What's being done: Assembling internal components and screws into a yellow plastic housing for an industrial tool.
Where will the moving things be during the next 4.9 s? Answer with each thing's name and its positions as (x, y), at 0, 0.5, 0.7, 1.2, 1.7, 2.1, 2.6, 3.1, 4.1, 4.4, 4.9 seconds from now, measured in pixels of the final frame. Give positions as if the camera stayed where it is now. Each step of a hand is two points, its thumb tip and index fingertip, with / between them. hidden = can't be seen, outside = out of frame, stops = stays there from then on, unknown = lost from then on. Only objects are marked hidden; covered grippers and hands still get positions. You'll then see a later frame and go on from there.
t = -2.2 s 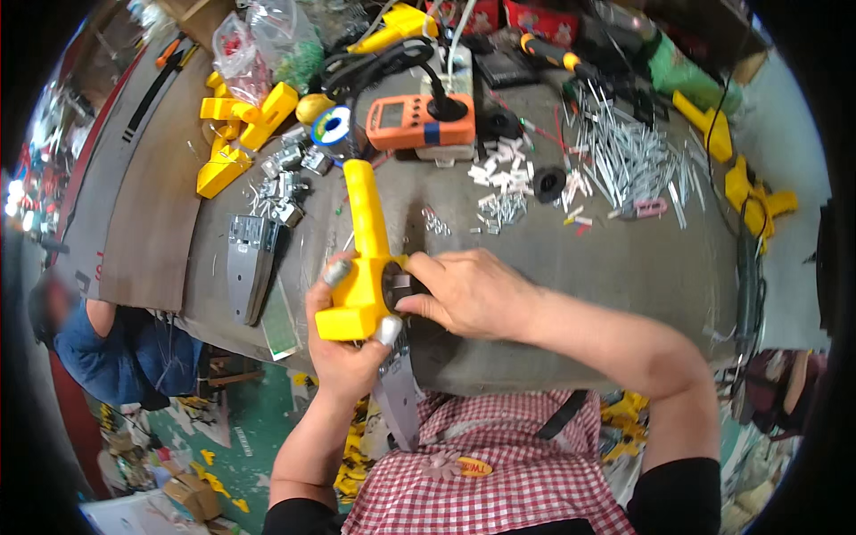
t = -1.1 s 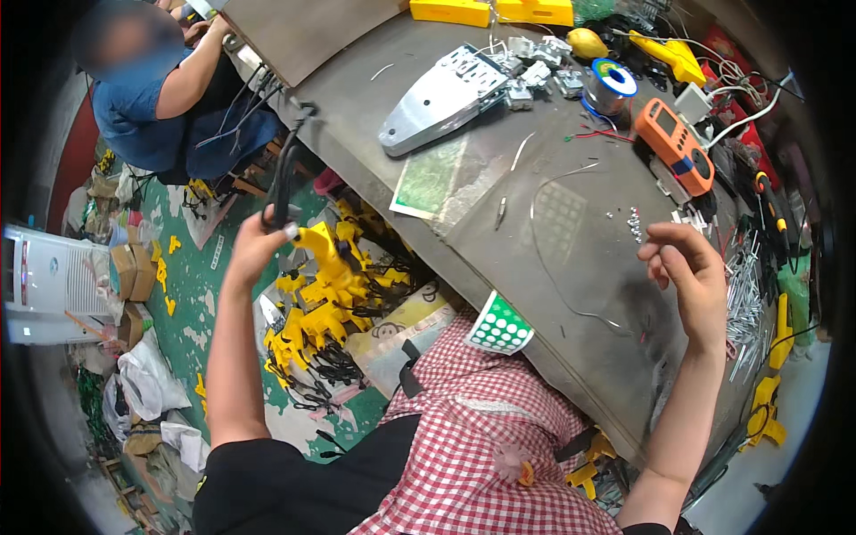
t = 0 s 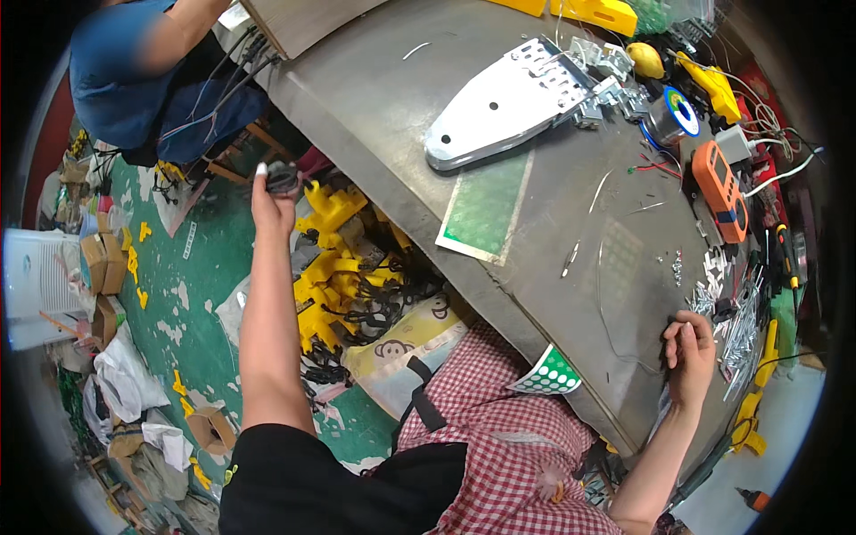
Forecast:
yellow pipe-welding tool with black cord: (333, 210) (346, 218) (334, 213) (307, 228) (298, 250) (240, 291) (246, 348) hidden hidden hidden hidden
metal heating plate with perforated bracket: (508, 102) (508, 102) (508, 102) (508, 102) (508, 102) (508, 102) (508, 102) (508, 102) (616, 372) (605, 371) (620, 372)
left hand: (262, 168)/(277, 164) (278, 192)/(290, 192) (236, 159)/(247, 157) (271, 239)/(277, 245) (266, 247)/(274, 254) (200, 300)/(203, 300) (268, 396)/(281, 394) (376, 167)/(366, 127) (619, 432)/(672, 382) (624, 427)/(651, 399) (638, 420)/(657, 422)
right hand: (686, 325)/(678, 315) (685, 326)/(680, 316) (687, 326)/(681, 316) (693, 320)/(688, 308) (695, 311)/(691, 302) (698, 306)/(694, 294) (697, 301)/(693, 290) (673, 320)/(670, 311) (758, 281)/(758, 281) (744, 278)/(750, 277) (751, 274)/(749, 261)

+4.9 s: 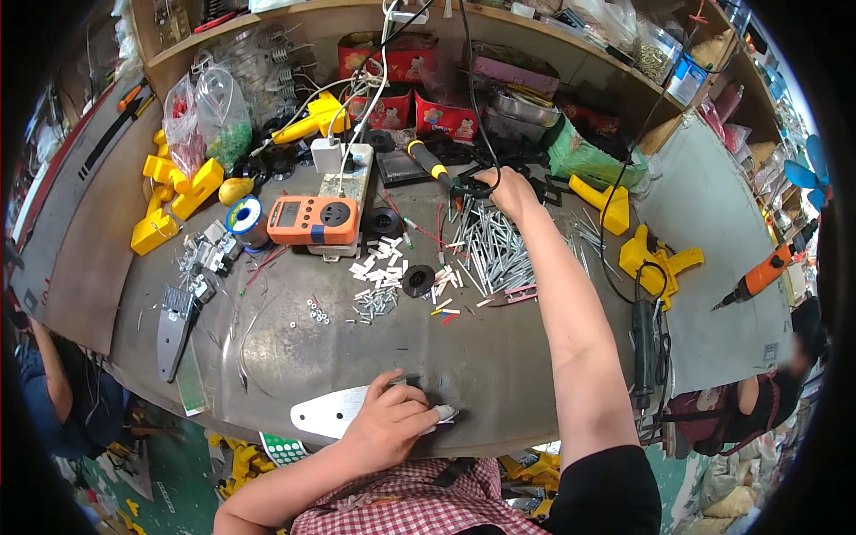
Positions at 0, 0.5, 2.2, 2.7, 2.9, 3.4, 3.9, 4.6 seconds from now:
metal heating plate with perforated bracket: (348, 412) (352, 409) (371, 413) stops
yellow housing half with holes: hidden hidden (488, 375) (333, 356) (337, 349) (298, 334) (302, 333) (350, 349)
left hand: (420, 426)/(438, 415) (423, 414)/(438, 405) (478, 440)/(460, 357) (378, 429)/(299, 321) (306, 382)/(282, 313) (282, 376)/(252, 324) (294, 377)/(257, 322) (342, 386)/(297, 306)
right hand: (489, 188)/(480, 182) (498, 197)/(494, 169) (506, 395)/(536, 318) (582, 320)/(599, 287) (489, 296)/(497, 284) (465, 232)/(459, 227) (446, 195)/(452, 189) (417, 368)/(388, 343)

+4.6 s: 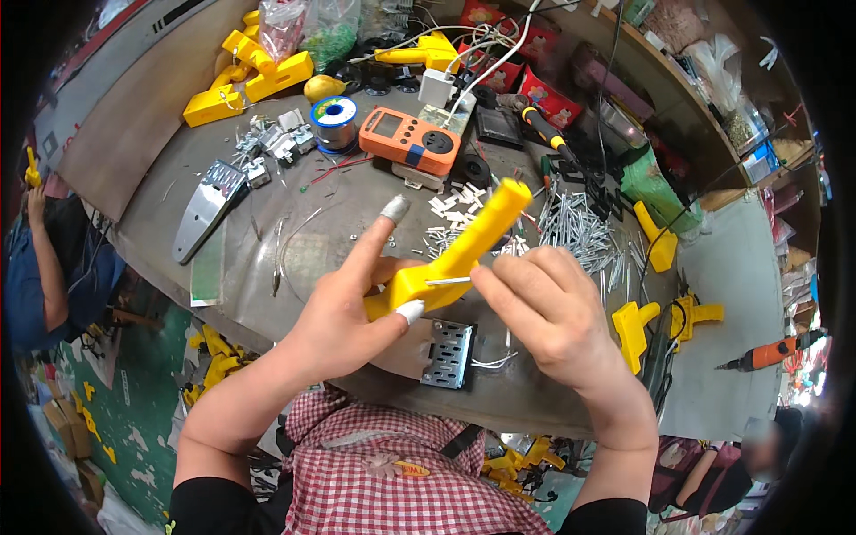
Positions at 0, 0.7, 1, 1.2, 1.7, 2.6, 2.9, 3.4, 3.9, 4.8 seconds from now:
metal heating plate with perforated bracket: (417, 352) (417, 352) (417, 352) (417, 352) (417, 352) (386, 343) (384, 344) (384, 344) (383, 342) (361, 337)
yellow housing half with holes: (435, 274) (489, 277) (496, 291) (498, 311) (510, 392) (510, 355) (521, 357) (504, 369) (504, 355) (494, 360)
long steel screw: (449, 281) hidden hidden hidden (432, 407) hidden hidden hidden hidden hidden
long steel screw: hidden hidden (532, 283) (535, 320) (472, 445) (465, 385) (476, 384) (463, 400) (461, 386) hidden
left hand: (411, 312)/(390, 212) (445, 308)/(419, 191) (450, 320)/(430, 200) (456, 336)/(439, 217) (490, 378)/(490, 285) (441, 394)/(479, 309) (442, 393)/(482, 312) (443, 394)/(480, 314) (439, 392)/(479, 308) (428, 407)/(465, 323)
right hand: (506, 313)/(493, 277) (564, 313)/(558, 288) (566, 311)/(558, 285) (559, 318)/(562, 295) (550, 393)/(529, 361) (538, 381)/(537, 338) (555, 384)/(554, 328) (525, 397)/(531, 354) (532, 382)/(533, 330) (645, 387)/(670, 369)

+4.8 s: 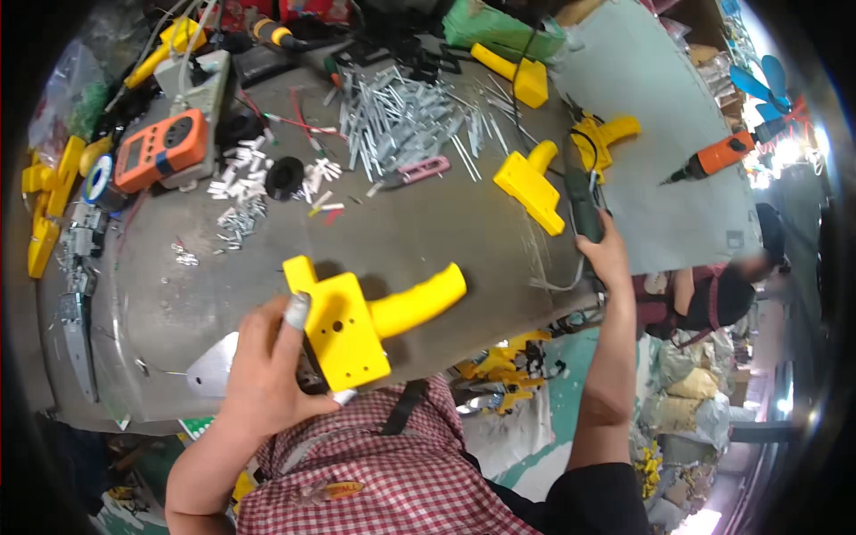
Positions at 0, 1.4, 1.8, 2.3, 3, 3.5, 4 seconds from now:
metal heating plate with perforated bracket: (238, 364) (266, 369) (266, 369) (269, 370) (255, 369) (248, 357) (244, 349)
dark green electric screwdriver: (584, 211) (489, 266) (493, 264) (490, 268) (500, 263) (502, 248) (518, 309)
black plastic spacer: hidden (311, 353) (311, 353) (311, 353) (311, 353) (311, 353) (302, 326)
left hand: (339, 394)/(302, 298) (197, 307)/(180, 271) (227, 332)/(223, 314) (282, 341)/(271, 341) (292, 343)/(284, 328) (289, 331)/(285, 308) (322, 361)/(278, 270)
right hand: (584, 237)/(603, 207) (554, 236)/(527, 208) (554, 236)/(526, 209) (551, 245)/(527, 220) (560, 233)/(534, 212) (561, 223)/(537, 200) (589, 283)/(562, 249)

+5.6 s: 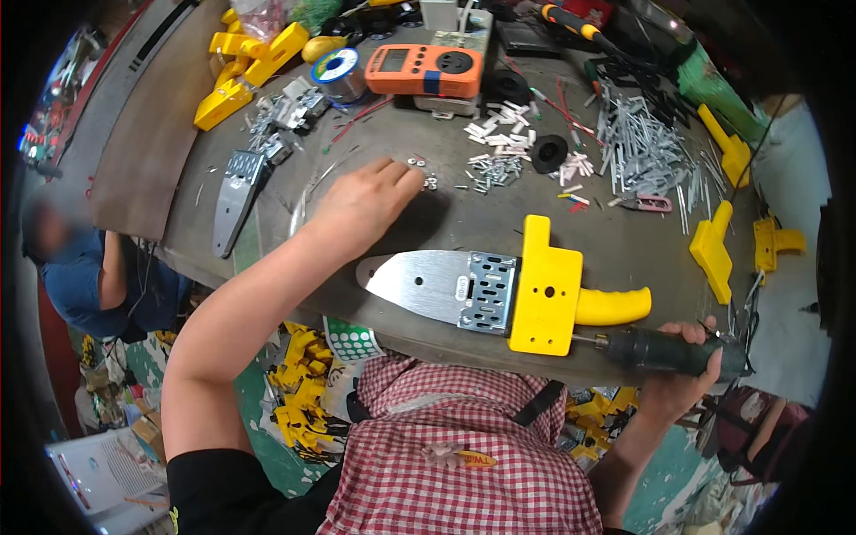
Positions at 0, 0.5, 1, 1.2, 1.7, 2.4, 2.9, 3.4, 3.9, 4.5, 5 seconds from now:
metal heating plate with perforated bracket: (439, 286) (439, 286) (437, 278) (433, 278) (429, 279) (429, 274) (436, 294) (452, 293) (421, 266) stops
yellow housing half with holes: (558, 296) (558, 296) (558, 296) (558, 296) (558, 296) (558, 296) (550, 297) (561, 287) (539, 287) stops
dark green electric screwdriver: (669, 353) (663, 353) (656, 358) (655, 359) (657, 356) (722, 346) (738, 330) stops
sheet of round green stickers: (352, 340) (352, 340) (352, 340) (352, 340) (352, 340) (352, 340) (352, 340) (352, 340) (362, 335) (356, 329) (340, 321)
black plastic spacer: (515, 296) (515, 296) (515, 296) (515, 296) (515, 296) (515, 296) (484, 300) (514, 284) (498, 275) stops
left hand: (399, 203)/(410, 187) (455, 320)/(456, 314) (463, 332)/(463, 329) (469, 336)/(469, 329) (469, 342)/(477, 330) (471, 342)/(477, 300) (449, 288)/(432, 250) (457, 258)/(456, 230) (343, 338)/(333, 327) (350, 339)/(349, 324) (345, 343)/(343, 326)
right hand: (717, 349)/(712, 315) (715, 351)/(707, 317) (710, 356)/(703, 326) (705, 355)/(698, 327) (704, 353)/(697, 325) (759, 323)/(748, 302) (628, 340)/(659, 277) (639, 313)/(663, 263) (407, 366)/(388, 344) (356, 331)/(353, 318) (353, 332)/(351, 320)

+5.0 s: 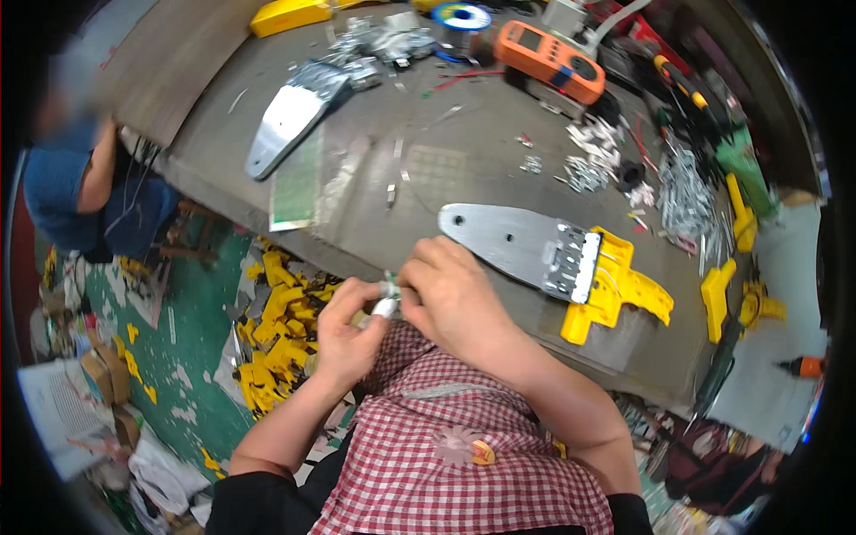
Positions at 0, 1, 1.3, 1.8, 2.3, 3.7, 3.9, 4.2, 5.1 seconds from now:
sheet of round green stickers: (393, 288) hidden hidden (400, 311) stops
red indicator wire with green tip: (457, 79) (457, 79) (457, 79) (453, 76) hidden (451, 129) stops
red indicator wire: hidden hidden hidden (671, 178) hidden (531, 175) stops
left hand: (381, 313)/(384, 293) (480, 293)/(499, 254) (492, 295)/(510, 260) (411, 96)/(416, 72) (479, 101)/(487, 83) (465, 50)/(461, 1) (463, 39)/outside (440, 38)/(439, 2) (456, 47)/(457, 26)
right hand: (408, 302)/(410, 288) (648, 246)/(644, 238) (624, 123)/(619, 123) (661, 183)/(665, 180) (629, 164)/(634, 154) (509, 30)/(492, 23) (501, 32)/(486, 30) (593, 13)/(591, 1) (574, 120)/(576, 116)

